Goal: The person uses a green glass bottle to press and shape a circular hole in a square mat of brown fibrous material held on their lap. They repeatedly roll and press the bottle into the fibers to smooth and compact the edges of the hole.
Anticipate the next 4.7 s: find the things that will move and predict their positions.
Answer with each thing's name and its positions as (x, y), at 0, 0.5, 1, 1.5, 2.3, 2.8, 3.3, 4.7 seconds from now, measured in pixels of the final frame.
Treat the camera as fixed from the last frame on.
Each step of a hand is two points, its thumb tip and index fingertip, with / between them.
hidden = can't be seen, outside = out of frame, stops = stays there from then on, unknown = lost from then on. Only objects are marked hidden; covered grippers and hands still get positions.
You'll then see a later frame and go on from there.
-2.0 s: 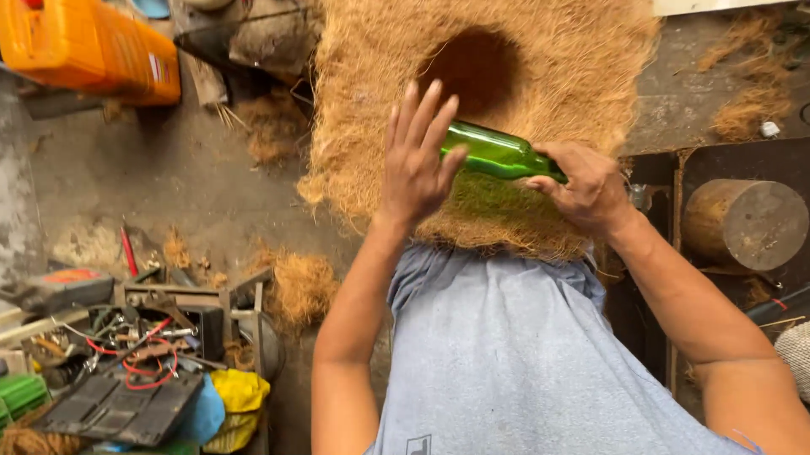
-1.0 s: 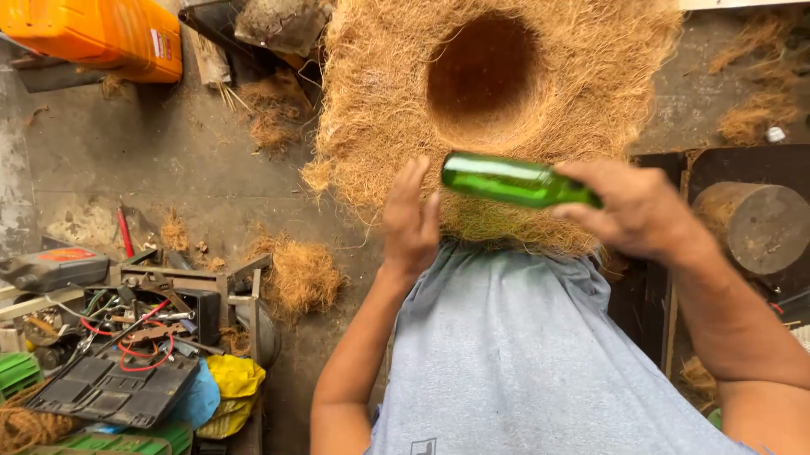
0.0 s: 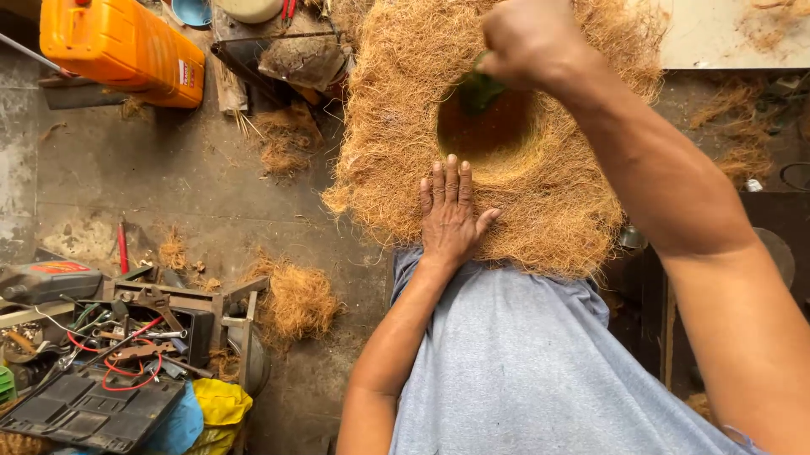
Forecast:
green glass bottle: (482, 86) (538, 157) (588, 138) (745, 106) (708, 44) (691, 25) (688, 20) (703, 3)
square brown coir fiber mat with a hole: (491, 124) (501, 118) (508, 117) (502, 121) (508, 126) (517, 129) stops
left hand: (500, 212)/(466, 165) (487, 215)/(466, 171) (485, 215)/(467, 168) (378, 80)/(340, 58) (363, 78)/(361, 84) (369, 115)/(370, 117) (369, 124)/(379, 126) (360, 39)/(374, 54)
right hand: (486, 63)/(506, 65) (555, 180)/(560, 154) (612, 159)/(623, 144) (661, 149)/(668, 144) (635, 81)/(655, 82) (637, 55)/(667, 34) (644, 24)/(663, 7) (649, 70)/(681, 43)

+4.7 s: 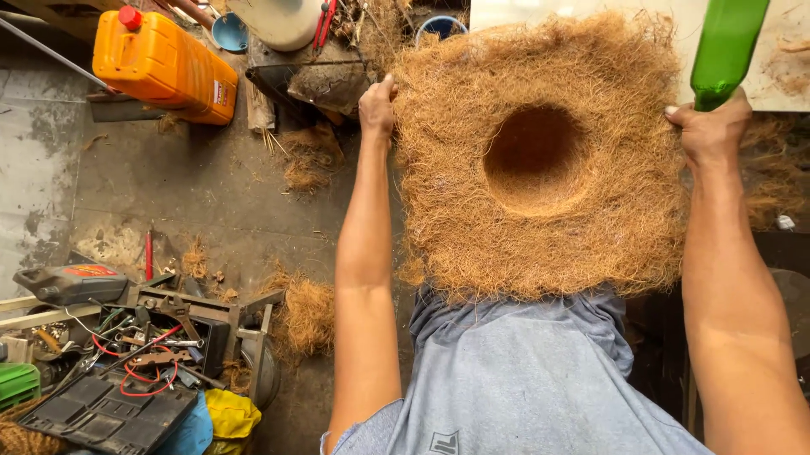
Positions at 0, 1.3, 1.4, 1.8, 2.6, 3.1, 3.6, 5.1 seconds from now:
green glass bottle: (728, 48) (735, 46) (735, 46) (733, 47) (719, 80) (727, 105) (724, 151) (717, 172)
square brown coir fiber mat with a hole: (537, 158) (537, 157) (539, 157) (538, 158) (524, 159) (522, 160) (518, 165) (538, 164)
left hand: (387, 75)/(399, 88) (392, 89)/(389, 102) (393, 86)/(391, 101) (397, 80)/(394, 90) (413, 154)/(404, 154) (410, 174)/(400, 166) (406, 203)/(398, 205) (412, 220)/(406, 222)
right hand: (672, 110)/(705, 85) (671, 108)/(707, 86) (672, 108)/(706, 85) (668, 108)/(705, 84) (666, 118)/(687, 107) (679, 145)/(696, 141) (682, 182)/(695, 186) (657, 214)/(712, 199)

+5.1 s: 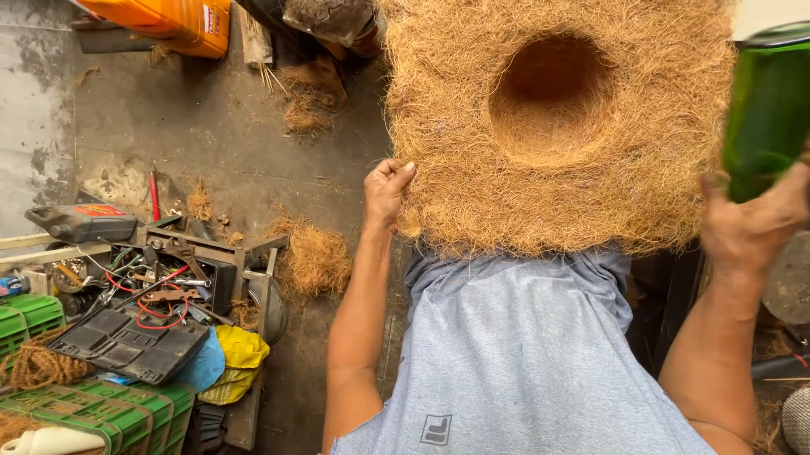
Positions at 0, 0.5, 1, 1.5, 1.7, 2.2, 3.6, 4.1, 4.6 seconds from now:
green glass bottle: (767, 120) (447, 153) (448, 188) outside (777, 172) outside hidden hidden hidden
square brown coir fiber mat with a hole: (557, 107) (559, 105) (552, 100) (543, 98) (536, 106) (527, 88) (573, 108) (557, 117) (562, 113)
left hand: (412, 168)/(405, 169) (359, 156)/(401, 149) (351, 159)/(390, 143) (423, 118)/(399, 95) (422, 129)/(401, 108) (439, 186)/(428, 172) (416, 75)/(415, 68) (423, 10)/(415, 15) (420, 4)/(414, 2)
right hand: (686, 168)/(755, 152) (475, 191)/(469, 139) (496, 217)/(480, 169) (732, 178)/(763, 165) (709, 205)/(725, 194) (740, 173)/(785, 150) unknown

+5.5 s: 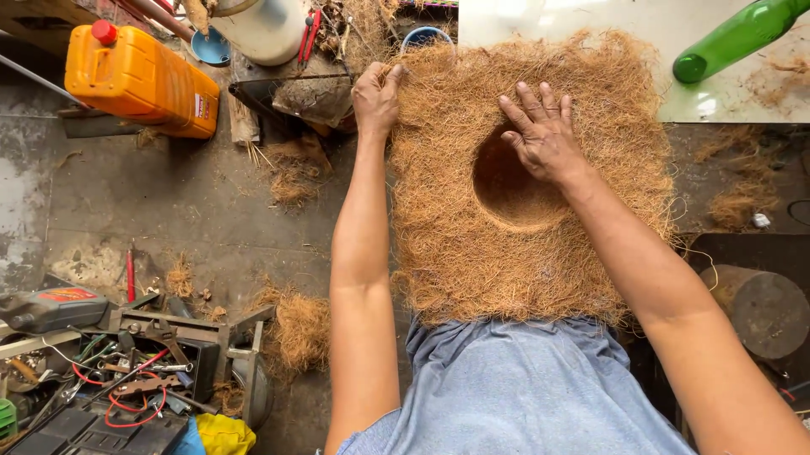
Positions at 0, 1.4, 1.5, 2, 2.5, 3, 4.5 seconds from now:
left hand: (400, 64)/(393, 76) (397, 114)/(384, 87) (395, 109)/(382, 82) (394, 114)/(373, 94) (402, 148)/(391, 133) (404, 187)/(395, 184) (423, 300)/(384, 264)
right hand: (504, 135)/(499, 98) (499, 137)/(500, 99) (500, 137)/(501, 99) (499, 140)/(503, 101) (502, 137)/(502, 97) (489, 212)/(481, 181) (608, 244)/(610, 228)

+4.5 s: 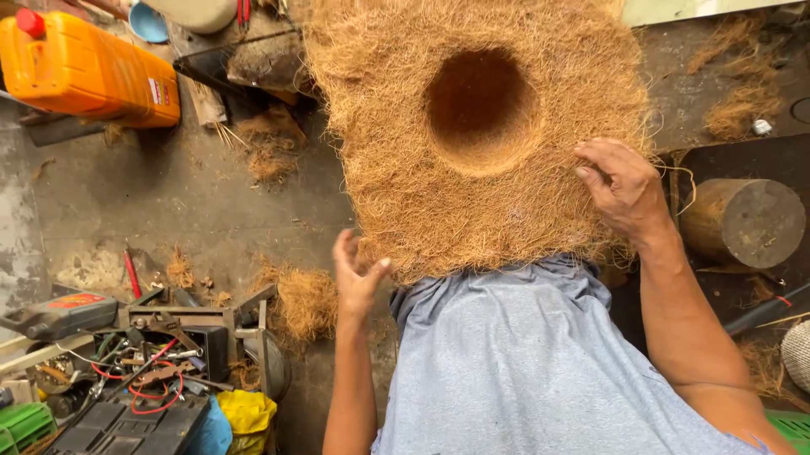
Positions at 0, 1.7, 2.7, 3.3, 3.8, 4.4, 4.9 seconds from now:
green glass bottle: hidden hidden (450, 185) (454, 148) (442, 116) (434, 118) (442, 59)
left hand: (390, 258)/(350, 227) (406, 208)/(385, 167) (464, 225)/(442, 167) (460, 142)/(434, 91) (441, 57)/(404, 13) (448, 149)/(423, 100) (436, 18)/outside
right hand: (576, 172)/(577, 154) outside (488, 181)/(468, 159) (478, 151)/(478, 124) (462, 103)/(482, 105) (463, 111)/(469, 96) (446, 58)/(443, 14)

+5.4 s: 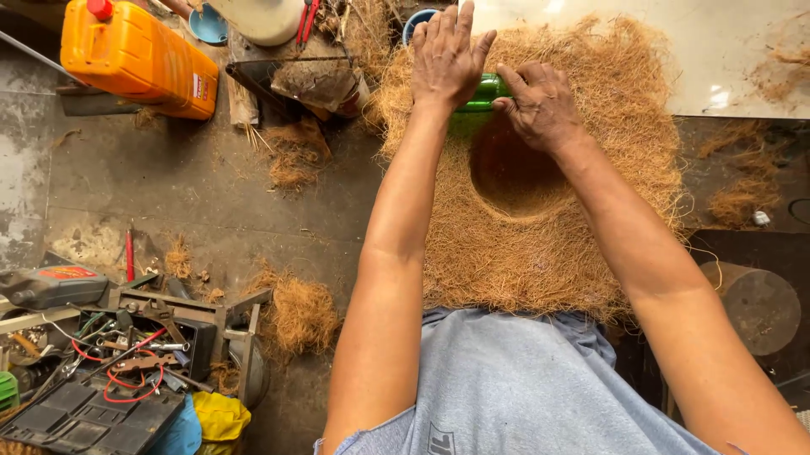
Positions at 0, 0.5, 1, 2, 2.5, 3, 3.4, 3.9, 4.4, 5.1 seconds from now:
green glass bottle: (481, 92) (484, 116) (485, 99) (508, 118) (521, 67) (518, 85) (524, 65) (581, 173) (609, 123) (611, 86)
left hand: (489, 38)/(467, 3) (494, 102)/(475, 53) (494, 63)/(474, 52) (511, 142)/(500, 98) (527, 36)/outside (525, 103)/(511, 52) (534, 40)/outside (575, 198)/(582, 152) (632, 91)/(638, 35) (627, 60)/(609, 49)
right hand: (492, 106)/(496, 72) (495, 129)/(497, 91) (504, 80)/(515, 81) (530, 133)/(539, 107) (545, 50)/(549, 50) (537, 98)/(539, 51) (529, 80)/(540, 49) (601, 193)/(611, 163) (633, 106)/(642, 120) (654, 40)/(646, 76)

